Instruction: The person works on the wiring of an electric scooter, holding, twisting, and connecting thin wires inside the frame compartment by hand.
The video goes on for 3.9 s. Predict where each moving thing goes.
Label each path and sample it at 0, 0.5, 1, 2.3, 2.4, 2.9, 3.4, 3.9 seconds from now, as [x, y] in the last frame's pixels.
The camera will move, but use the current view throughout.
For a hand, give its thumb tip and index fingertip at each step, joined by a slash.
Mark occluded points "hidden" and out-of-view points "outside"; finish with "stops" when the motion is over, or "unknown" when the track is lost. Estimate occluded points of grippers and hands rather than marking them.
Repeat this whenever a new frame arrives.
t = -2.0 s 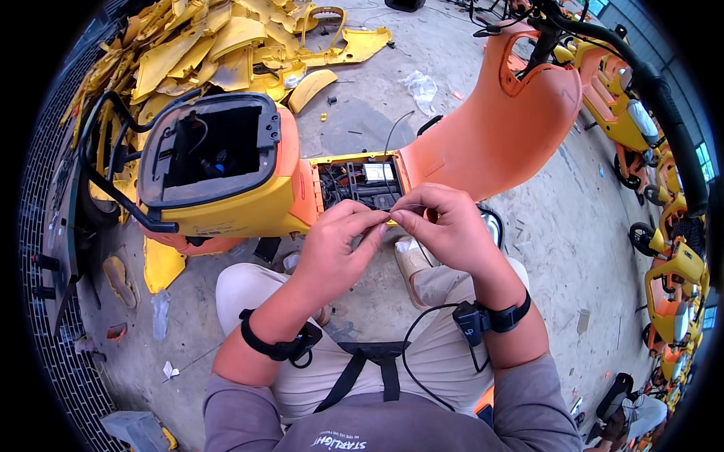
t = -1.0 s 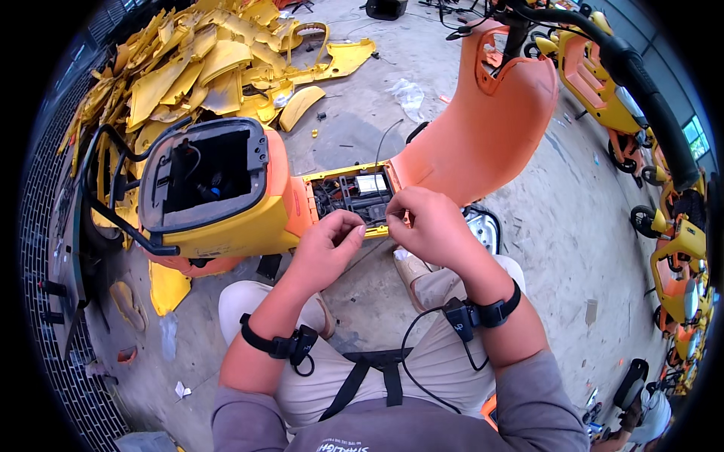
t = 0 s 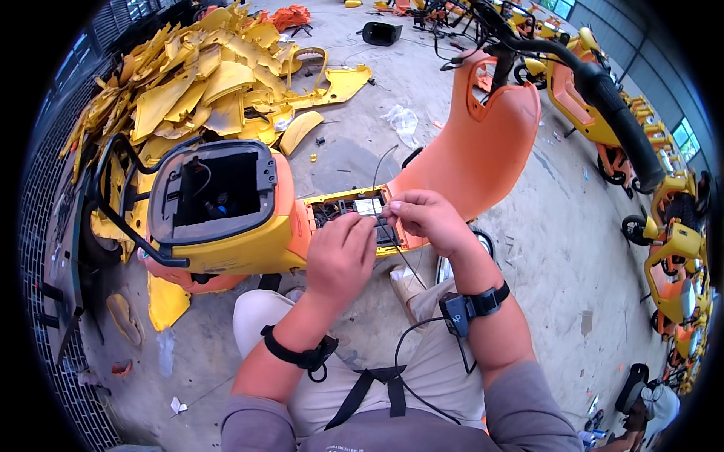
thin silver wire: [379, 216] [323, 163] [345, 184] [384, 208] [383, 207] [371, 198] [374, 201] [361, 199]
left hand: [370, 233]/[371, 218] [336, 231]/[343, 218] [322, 198]/[361, 185] [380, 206]/[382, 193] [379, 207]/[382, 194] [350, 182]/[355, 171] [354, 187]/[363, 171] [342, 184]/[339, 176]
right hand: [395, 204]/[385, 210] [410, 175]/[396, 178] [390, 179]/[376, 184] [399, 224]/[396, 217] [400, 225]/[397, 218] [395, 217]/[383, 215] [390, 220]/[385, 214] [386, 218]/[384, 211]

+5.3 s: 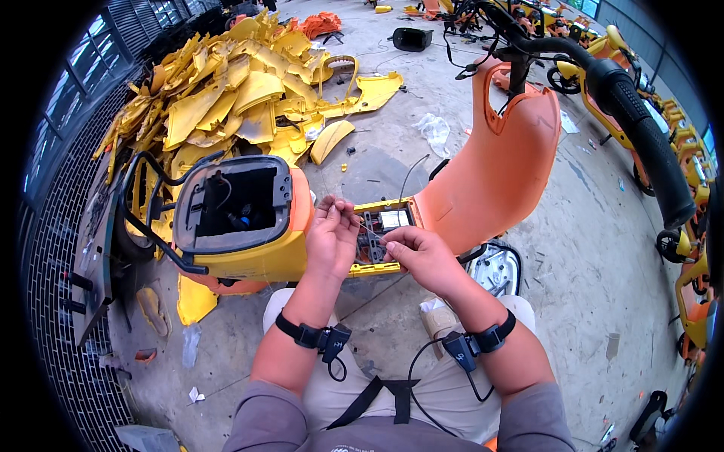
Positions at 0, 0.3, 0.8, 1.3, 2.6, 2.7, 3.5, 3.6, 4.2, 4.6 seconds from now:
thin silver wire: [363, 225] [353, 230] [348, 228] [352, 214] [395, 229] [403, 235] [404, 232] [400, 231] [381, 236] [382, 234]
left hand: [334, 206]/[331, 197] [316, 205]/[311, 199] [329, 202]/[328, 194] [342, 204]/[346, 195] [392, 233]/[397, 226] [401, 241]/[407, 235] [378, 229]/[389, 231] [379, 232]/[389, 234] [371, 257]/[365, 244] [370, 261]/[374, 252]
right hand: [389, 244]/[381, 243] [386, 253]/[380, 253] [383, 268]/[380, 271] [380, 280]/[379, 282] [396, 240]/[392, 236] [406, 226]/[396, 223] [414, 209]/[407, 212] [410, 211]/[404, 215] [397, 214]/[395, 216] [400, 206]/[399, 211]

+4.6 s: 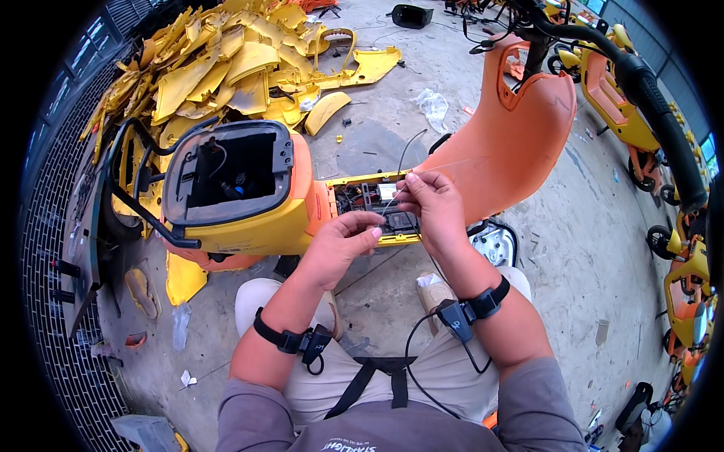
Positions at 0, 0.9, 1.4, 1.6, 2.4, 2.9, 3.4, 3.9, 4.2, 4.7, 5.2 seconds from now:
thin silver wire: [391, 202] [421, 197] [427, 167] [425, 161] [438, 167] [429, 175] [434, 174] [425, 204] [444, 181] [423, 169] [444, 167]
left hand: [380, 230]/[383, 222] [369, 265]/[383, 249] [378, 245]/[392, 235] [370, 224]/[383, 218] [402, 198]/[413, 198] [400, 203]/[401, 203] [368, 202]/[368, 204] [370, 227]/[367, 226] [352, 205]/[353, 206] [339, 200]/[339, 199] [347, 198]/[344, 196]
right hand: [412, 175]/[409, 179] [476, 155]/[472, 156] [465, 155]/[460, 159] [471, 148]/[468, 151] [435, 165]/[431, 164] [426, 171]/[429, 177] [473, 160]/[461, 151] [447, 173]/[445, 175] [470, 162]/[462, 159] [472, 161]/[464, 156] [499, 160]/[495, 164]

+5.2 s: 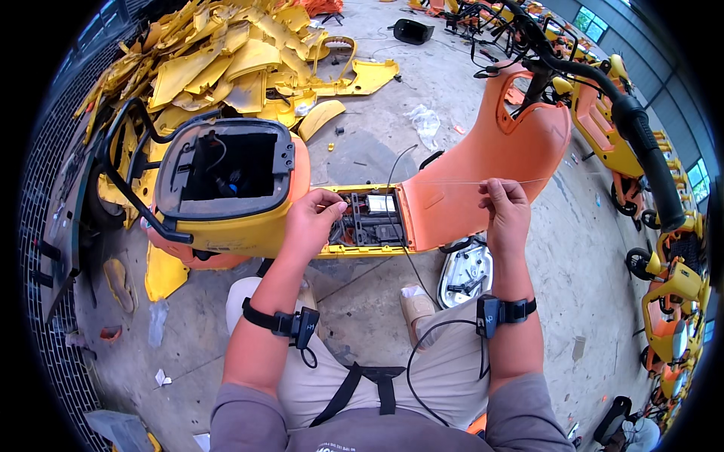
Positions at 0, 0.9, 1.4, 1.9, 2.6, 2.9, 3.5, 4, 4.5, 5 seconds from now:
thin silver wire: [441, 183] [461, 211] [433, 220] [376, 207] [401, 219] [393, 219] [404, 213] [408, 214] [412, 220] [404, 218]
left hand: [344, 205]/[341, 203] [375, 217]/[374, 214] [365, 216]/[367, 215] [361, 212]/[360, 209] [383, 232]/[381, 225] [378, 226]/[377, 218] [384, 232]/[385, 226] [399, 239]/[408, 229] [401, 238]/[401, 235] [399, 238]/[392, 227]
right hand: [494, 180]/[490, 183] [512, 196]/[507, 190] [387, 220]/[380, 214] [382, 207]/[380, 218] [396, 212]/[397, 226] [397, 213]/[392, 215] [393, 217]/[392, 226] [410, 210]/[408, 221] [405, 222]/[402, 226] [406, 224]/[401, 226]

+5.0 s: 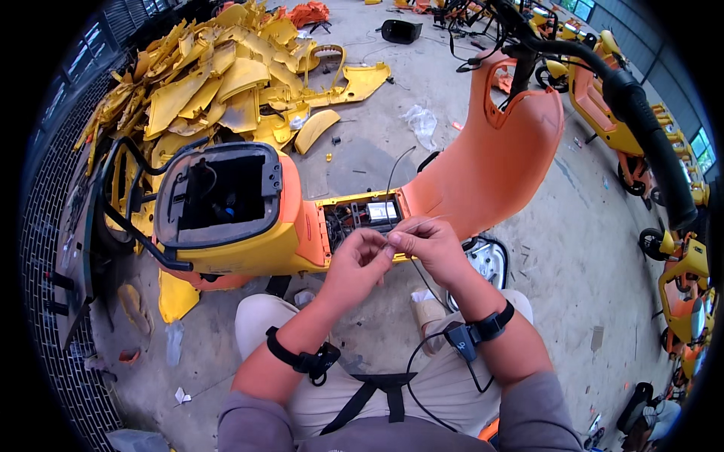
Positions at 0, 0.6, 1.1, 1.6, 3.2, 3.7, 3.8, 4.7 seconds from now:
thin silver wire: [394, 231] [410, 228] [399, 242] [427, 226] [402, 210] [397, 235] [397, 234] [439, 208]
left hand: [390, 252]/[384, 240] [382, 248]/[382, 252] [373, 241]/[377, 242] [372, 262]/[391, 257] [338, 221]/[335, 216] [384, 252]/[383, 244] [384, 252]/[382, 244] [372, 248]/[371, 241]
right hand: [395, 237]/[392, 238] [390, 242]/[385, 244] [397, 250]/[384, 243] [392, 245]/[382, 223] [454, 206]/[441, 206] [413, 228]/[410, 224] [413, 227]/[410, 223] [483, 195]/[472, 190]

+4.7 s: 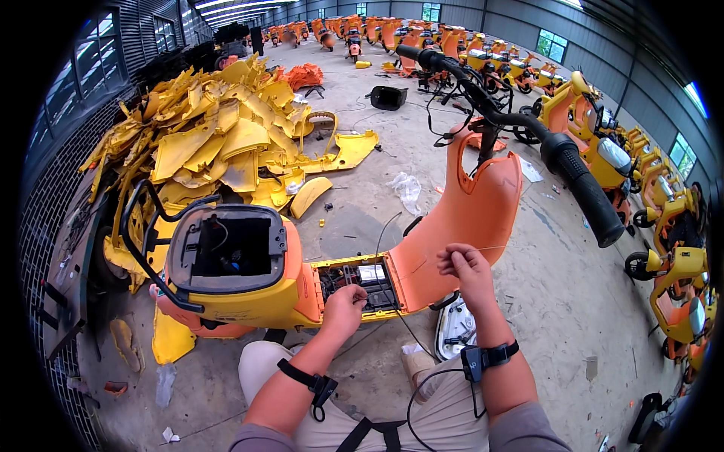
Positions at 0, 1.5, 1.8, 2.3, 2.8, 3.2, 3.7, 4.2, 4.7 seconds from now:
thin silver wire: [421, 266] [380, 289] [383, 285] [396, 301] [400, 287] [379, 317] [377, 304] [361, 321] [369, 295]
left hand: [364, 303]/[363, 296] [340, 285]/[336, 282] [323, 281]/[322, 278] [355, 309]/[354, 305] [348, 285]/[345, 281] [349, 298]/[352, 290] [368, 305]/[367, 298] [355, 309]/[356, 304] [352, 303]/[349, 298]
right hand: [457, 252]/[448, 248] [408, 295]/[397, 301] [433, 309]/[424, 302] [443, 305]/[424, 305] [447, 292]/[444, 287] [410, 354]/[401, 346] [387, 313]/[382, 308] [371, 343]/[374, 341] [382, 295]/[383, 295]

